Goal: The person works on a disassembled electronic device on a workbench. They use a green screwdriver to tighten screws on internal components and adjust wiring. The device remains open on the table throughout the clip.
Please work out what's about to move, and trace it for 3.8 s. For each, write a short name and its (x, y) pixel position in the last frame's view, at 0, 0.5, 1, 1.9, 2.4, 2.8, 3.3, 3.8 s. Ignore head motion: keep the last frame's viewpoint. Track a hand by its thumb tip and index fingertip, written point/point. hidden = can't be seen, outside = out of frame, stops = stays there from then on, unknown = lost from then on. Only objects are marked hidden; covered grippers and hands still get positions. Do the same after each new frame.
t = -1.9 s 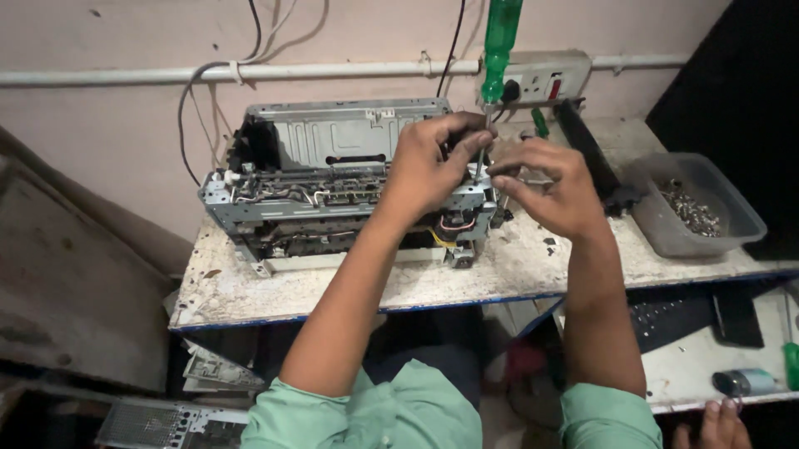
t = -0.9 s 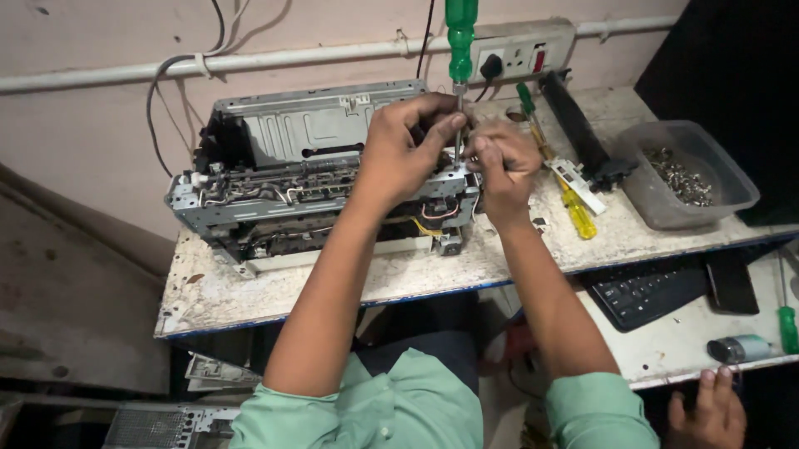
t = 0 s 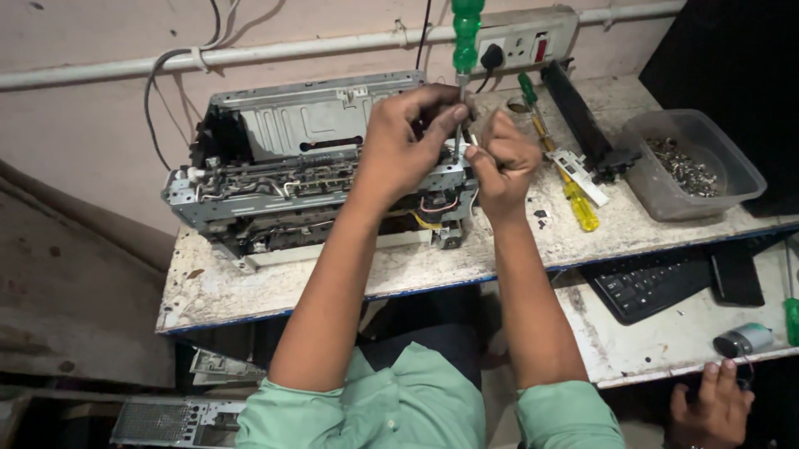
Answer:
large green-handled screwdriver: (464, 60) (448, 54) (455, 51) (455, 56) (446, 53) (429, 46) (424, 49) (423, 50)
left hand: (461, 112)/(461, 100) (447, 112)/(464, 103) (449, 110)/(457, 98) (446, 120)/(448, 105) (443, 112)/(449, 96) (440, 101)/(443, 91) stops
right hand: (469, 150)/(497, 166) (486, 139)/(470, 157) (483, 94)/(480, 125) (468, 155)/(465, 139) (457, 158)/(457, 148) (449, 157)/(452, 148) stops

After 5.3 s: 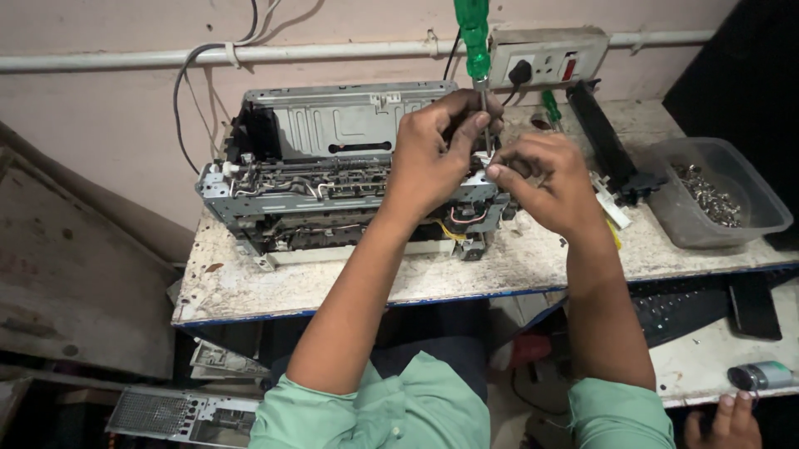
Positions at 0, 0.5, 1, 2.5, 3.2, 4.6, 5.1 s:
large green-handled screwdriver: (478, 65) (478, 64) (480, 65) (512, 82) stops
left hand: (487, 115)/(495, 108) (483, 116)/(492, 105) (488, 118)/(493, 110) (509, 139)/(516, 127) (500, 136)/(505, 120) (508, 134)/(504, 115) (506, 133)/(503, 111)
right hand: (490, 174)/(499, 164) (484, 173)/(495, 163) (493, 170)/(502, 155) (552, 132)/(546, 124) (506, 170)/(510, 158) stops

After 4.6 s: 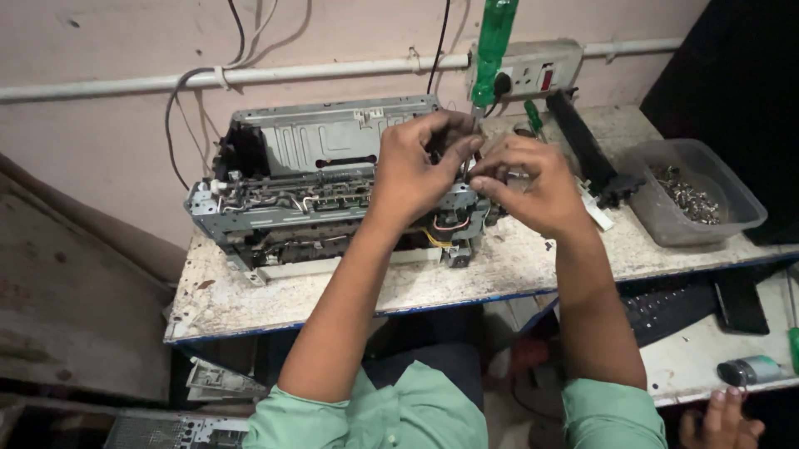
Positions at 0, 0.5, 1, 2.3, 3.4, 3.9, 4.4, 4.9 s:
large green-handled screwdriver: (483, 87) (478, 90) (467, 89) (481, 89) (468, 90) (484, 94) (479, 92) (492, 83)
right hand: (475, 186)/(476, 172) (475, 182)/(480, 169) (474, 181)/(478, 169) (467, 174)/(465, 160) (476, 171)/(477, 159) (473, 174)/(477, 161) (484, 162)/(512, 99) (476, 167)/(507, 96)

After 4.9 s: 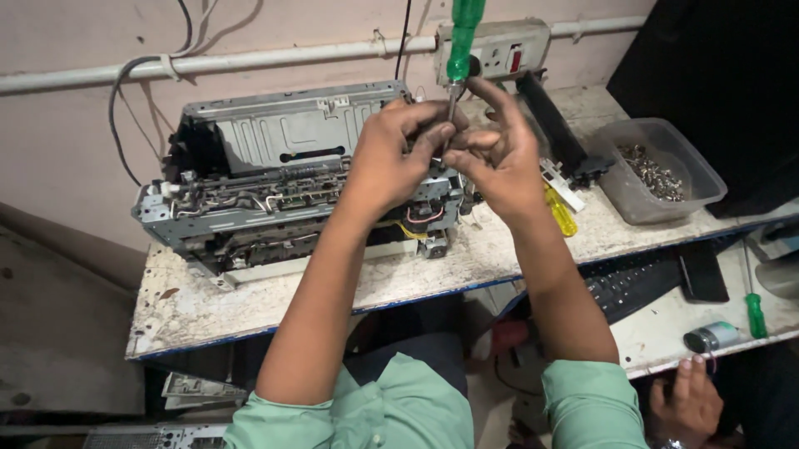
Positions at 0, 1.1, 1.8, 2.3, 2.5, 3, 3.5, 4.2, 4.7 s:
large green-handled screwdriver: (458, 67) (456, 74) (449, 76) (449, 78) (445, 78) (468, 83) (461, 77) stops
left hand: (446, 132)/(453, 114) (446, 131)/(450, 110) (457, 130)/(449, 120) (458, 135)/(454, 124) (457, 126)/(448, 109) (461, 132)/(457, 117) (459, 129)/(452, 109) (461, 134)/(453, 112) (467, 133)/(456, 119)
right hand: (446, 157)/(475, 81) (443, 157)/(477, 110) (443, 151)/(480, 127) (455, 154)/(477, 127) (453, 152)/(478, 128) (450, 157)/(481, 123) (452, 158)/(474, 103) (456, 154)/(463, 108) (453, 161)/(466, 111)

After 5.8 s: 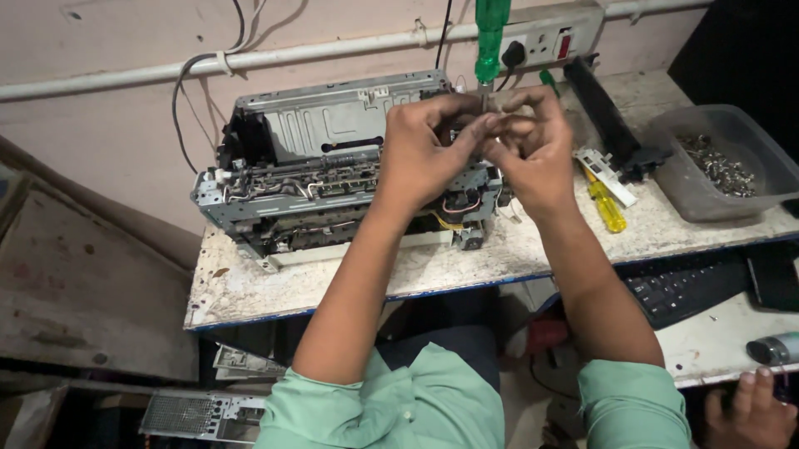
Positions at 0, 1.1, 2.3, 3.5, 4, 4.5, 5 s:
large green-handled screwdriver: (487, 67) (490, 58) (494, 62) (489, 54) (494, 55) (482, 58) (466, 60)
left hand: (491, 122)/(485, 105) (474, 117)/(480, 97) (496, 114)/(482, 104) (491, 116)/(481, 105) (494, 117)/(483, 106) (479, 117)/(474, 103) (465, 121)/(456, 103)
right hand: (484, 140)/(511, 109) (481, 147)/(518, 131) (491, 155)/(507, 113) (565, 202)/(566, 181) (544, 195)/(552, 178) (531, 187)/(548, 164) (540, 183)/(534, 167)

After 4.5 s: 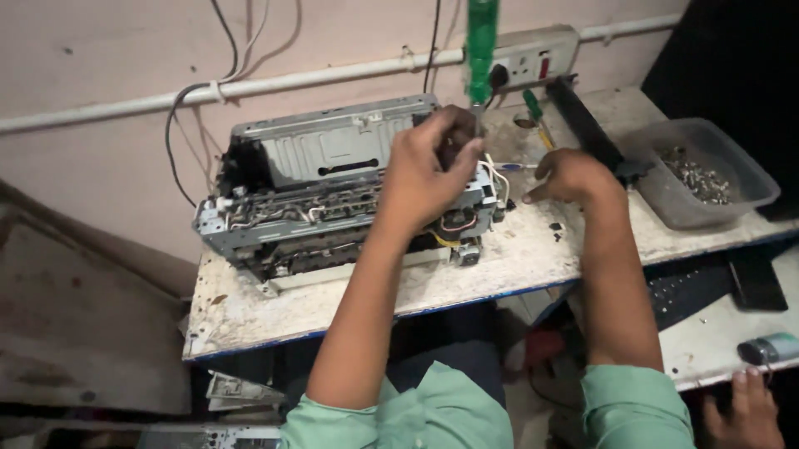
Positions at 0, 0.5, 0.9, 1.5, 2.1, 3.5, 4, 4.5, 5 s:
large green-handled screwdriver: (479, 90) (465, 92) (466, 91) (476, 99) (281, 89) (57, 135) (44, 133) (45, 131) (34, 128)
left hand: (478, 143)/(473, 131) (466, 147)/(456, 130) (465, 146)/(458, 132) (456, 160)/(469, 139) (285, 152)/(305, 142) (66, 157)/(97, 156) (52, 162)/(89, 160) (53, 165)/(91, 161) (48, 166)/(82, 160)
right hand: (525, 204)/(540, 180) (533, 199)/(527, 184) (541, 192)/(531, 177) (534, 163)/(522, 152) (419, 221)/(425, 216) (123, 225)/(122, 217) (134, 239)/(130, 235) (119, 239)/(109, 222) (108, 254)/(94, 245)

